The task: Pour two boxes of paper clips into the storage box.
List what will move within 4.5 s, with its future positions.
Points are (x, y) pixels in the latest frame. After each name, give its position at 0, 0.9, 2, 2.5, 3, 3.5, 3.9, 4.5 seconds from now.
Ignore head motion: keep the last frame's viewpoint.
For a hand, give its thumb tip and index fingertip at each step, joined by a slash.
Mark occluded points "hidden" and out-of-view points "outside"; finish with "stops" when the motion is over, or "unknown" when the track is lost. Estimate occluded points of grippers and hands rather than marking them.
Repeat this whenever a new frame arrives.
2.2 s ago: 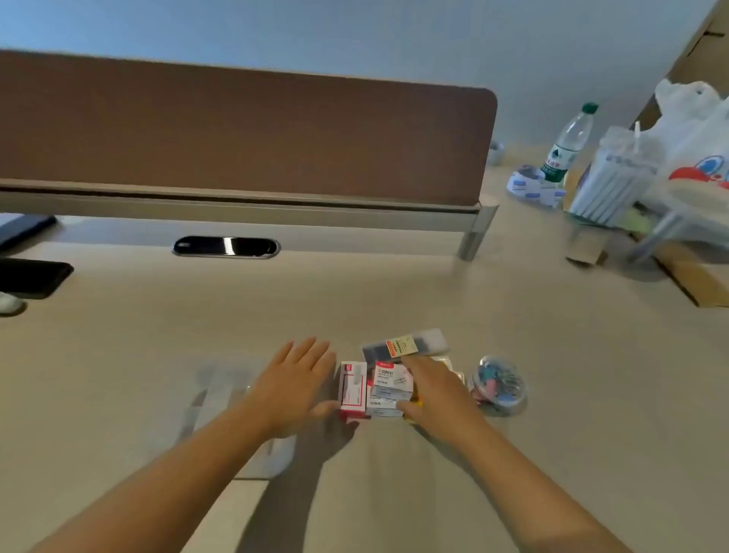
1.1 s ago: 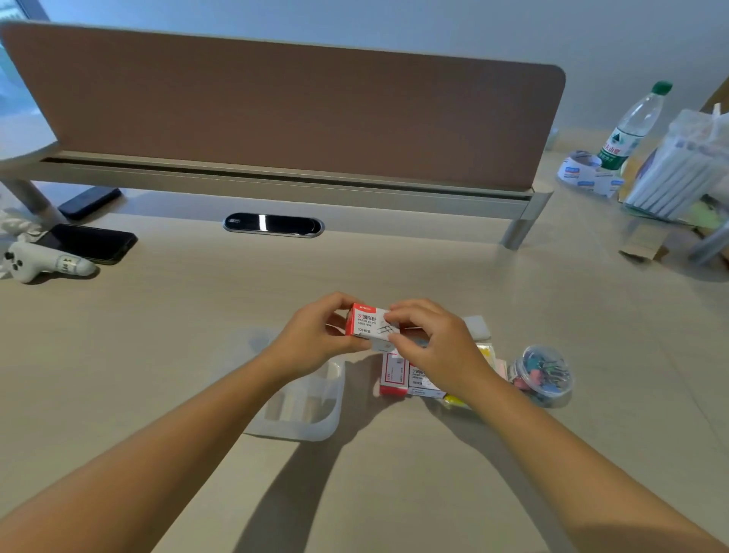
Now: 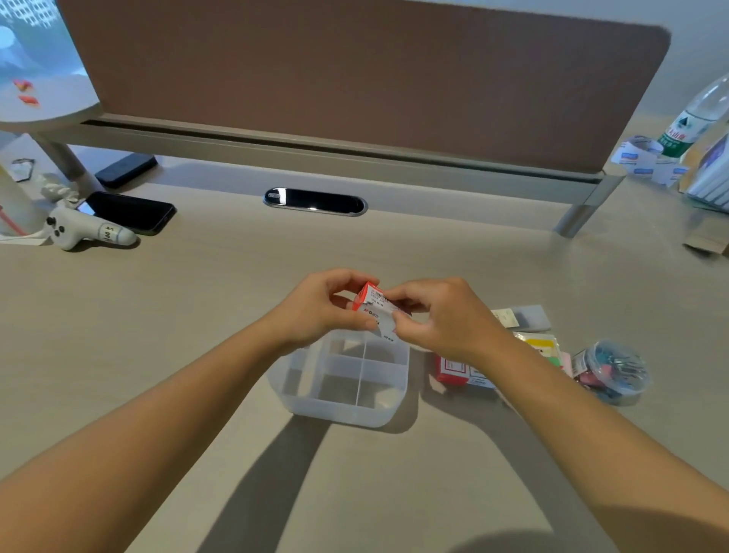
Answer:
small white and red paper clip box: (379, 311) (330, 390) (311, 303) (308, 311) (313, 307) (309, 305) (316, 314) (305, 332)
left hand: (379, 320)/(387, 280) (324, 385)/(338, 361) (306, 305)/(307, 270) (303, 316)/(307, 275) (307, 312)/(314, 281) (302, 307)/(309, 276) (311, 315)/(303, 293) (288, 305)/(298, 316)
right hand: (387, 308)/(372, 289) (321, 387)/(314, 360) (334, 242)/(337, 248) (305, 289)/(319, 272) (321, 284)/(316, 280) (326, 291)/(314, 285) (337, 301)/(325, 295) (328, 324)/(311, 312)

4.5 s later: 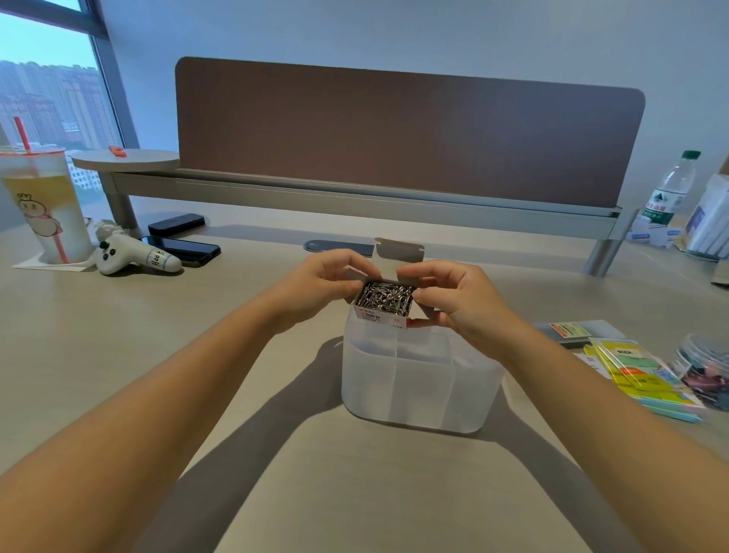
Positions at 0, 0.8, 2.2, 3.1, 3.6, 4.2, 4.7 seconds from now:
left hand: (362, 277)/(381, 277) (360, 291)/(373, 279) (359, 293)/(368, 285) (355, 298)/(367, 287) (352, 295)/(366, 288) (350, 297)/(364, 289) (351, 301)/(364, 289)
right hand: (410, 290)/(393, 273) (405, 296)/(389, 274) (389, 312)/(380, 297) (390, 315)/(377, 299) (395, 315)/(378, 301) stops

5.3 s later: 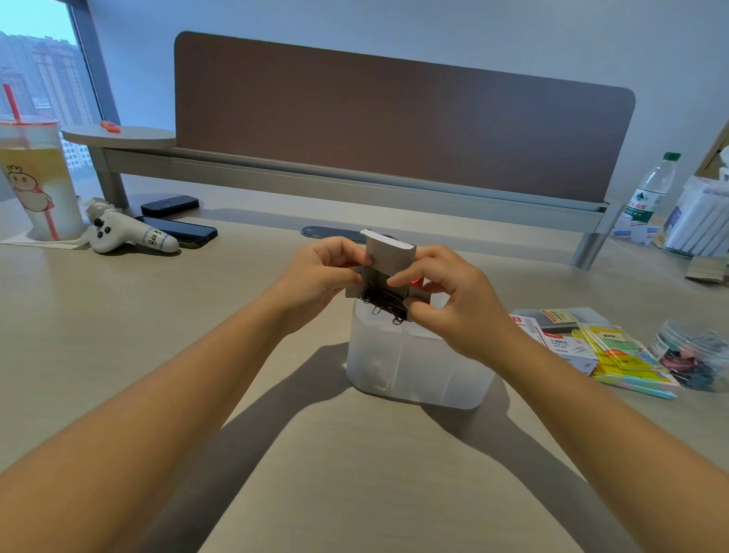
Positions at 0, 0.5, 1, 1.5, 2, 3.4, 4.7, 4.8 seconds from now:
small white and red paper clip box: (385, 284) (383, 283) (384, 282) (383, 279) (382, 281) (357, 283) (273, 342) (273, 342)
left hand: (358, 279)/(372, 268) (354, 282)/(363, 269) (357, 282)/(366, 268) (354, 288)/(365, 265) (357, 292)/(364, 269) (358, 293)/(340, 251) (477, 457)/(469, 403) (500, 464)/(485, 415)
right hand: (401, 296)/(384, 279) (399, 300)/(383, 286) (399, 297)/(383, 285) (398, 292)/(382, 276) (401, 299)/(386, 288) (404, 304)/(399, 269) (542, 387)/(546, 344) (562, 391)/(566, 355)

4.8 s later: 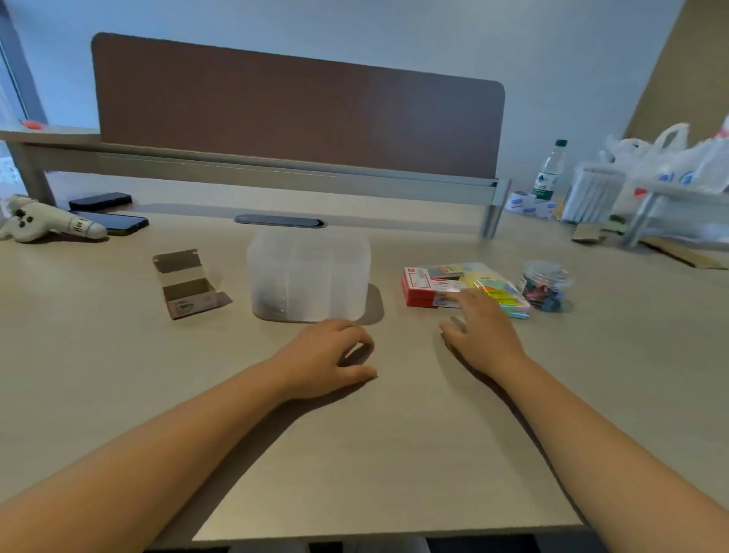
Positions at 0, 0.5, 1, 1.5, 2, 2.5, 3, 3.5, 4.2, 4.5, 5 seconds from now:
small white and red paper clip box: (448, 294) (448, 294) (459, 295) (401, 304) (339, 306) (325, 310) (314, 314) (310, 307) (286, 256) (283, 228) (273, 222)
left hand: (380, 366)/(376, 337) (394, 364)/(391, 334) (400, 363)/(391, 331) (390, 324)/(388, 287) (330, 309)/(331, 289) (316, 311)/(320, 288) (305, 318)/(314, 288) (300, 314)/(291, 279) (278, 267)/(281, 221) (273, 235)/(277, 196) (273, 232)/(285, 203)
right hand: (439, 316)/(446, 290) (444, 303)/(456, 283) (447, 305)/(462, 271) (393, 317)/(413, 282) (349, 300)/(346, 291) (325, 307)/(318, 283) (319, 302)/(309, 289) (323, 275)/(316, 280) (301, 217)/(306, 227) (281, 202)/(288, 199) (292, 212)/(277, 197)

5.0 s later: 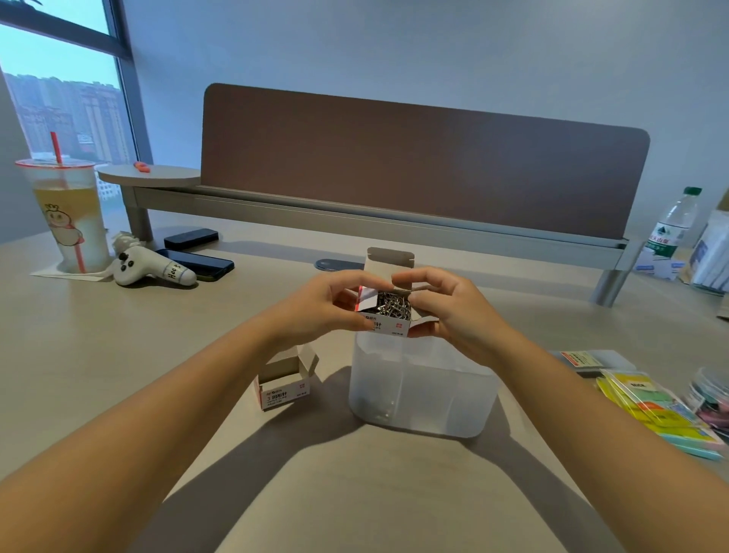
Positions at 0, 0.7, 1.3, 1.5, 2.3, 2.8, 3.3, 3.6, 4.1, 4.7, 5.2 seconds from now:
left hand: (379, 317)/(399, 286) (381, 327)/(378, 293) (372, 313)/(373, 298) (373, 308)/(379, 294) (369, 305)/(373, 295) (369, 298)/(374, 295) (372, 307)/(373, 295) (370, 307)/(374, 297) (370, 309)/(374, 297) (365, 310)/(369, 297) (358, 312)/(365, 297)
right hand: (403, 293)/(390, 279) (408, 315)/(398, 286) (403, 316)/(396, 287) (405, 314)/(398, 282) (399, 318)/(394, 294) (398, 317)/(389, 291) (391, 325)/(384, 294) (388, 329)/(382, 292) (392, 332)/(384, 294) (404, 327)/(378, 293) (403, 330)/(376, 297)

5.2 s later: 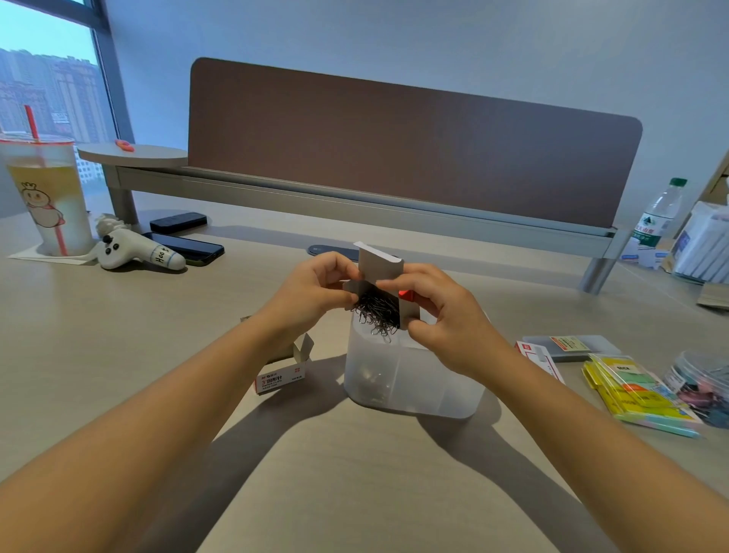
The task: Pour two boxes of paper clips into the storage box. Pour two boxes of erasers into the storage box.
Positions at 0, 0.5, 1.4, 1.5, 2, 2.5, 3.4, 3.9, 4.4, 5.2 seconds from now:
small white and red paper clip box: (379, 298) (385, 299) (378, 295) (382, 295) (388, 299) (239, 374) (275, 341) (275, 348) stops
flat red box with white label: (539, 359) (539, 359) (539, 359) (539, 359) (539, 359) (539, 359) (539, 359) (539, 359) (536, 364) (551, 379)
left hand: (354, 296)/(362, 281) (361, 298)/(368, 282) (358, 294)/(361, 282) (360, 299)/(364, 280) (384, 310)/(382, 269) (247, 381)/(227, 343) (282, 364)/(253, 308) (452, 501)/(449, 449) (505, 501)/(486, 427) (489, 483)/(475, 417)
right hand: (400, 315)/(373, 281) (406, 316)/(380, 281) (397, 310)/(375, 283) (399, 306)/(377, 272) (407, 288)/(398, 255) (344, 450)/(329, 392) (334, 472)/(323, 417) (497, 472)/(482, 430) (516, 382)/(531, 357) (560, 399)/(570, 364)

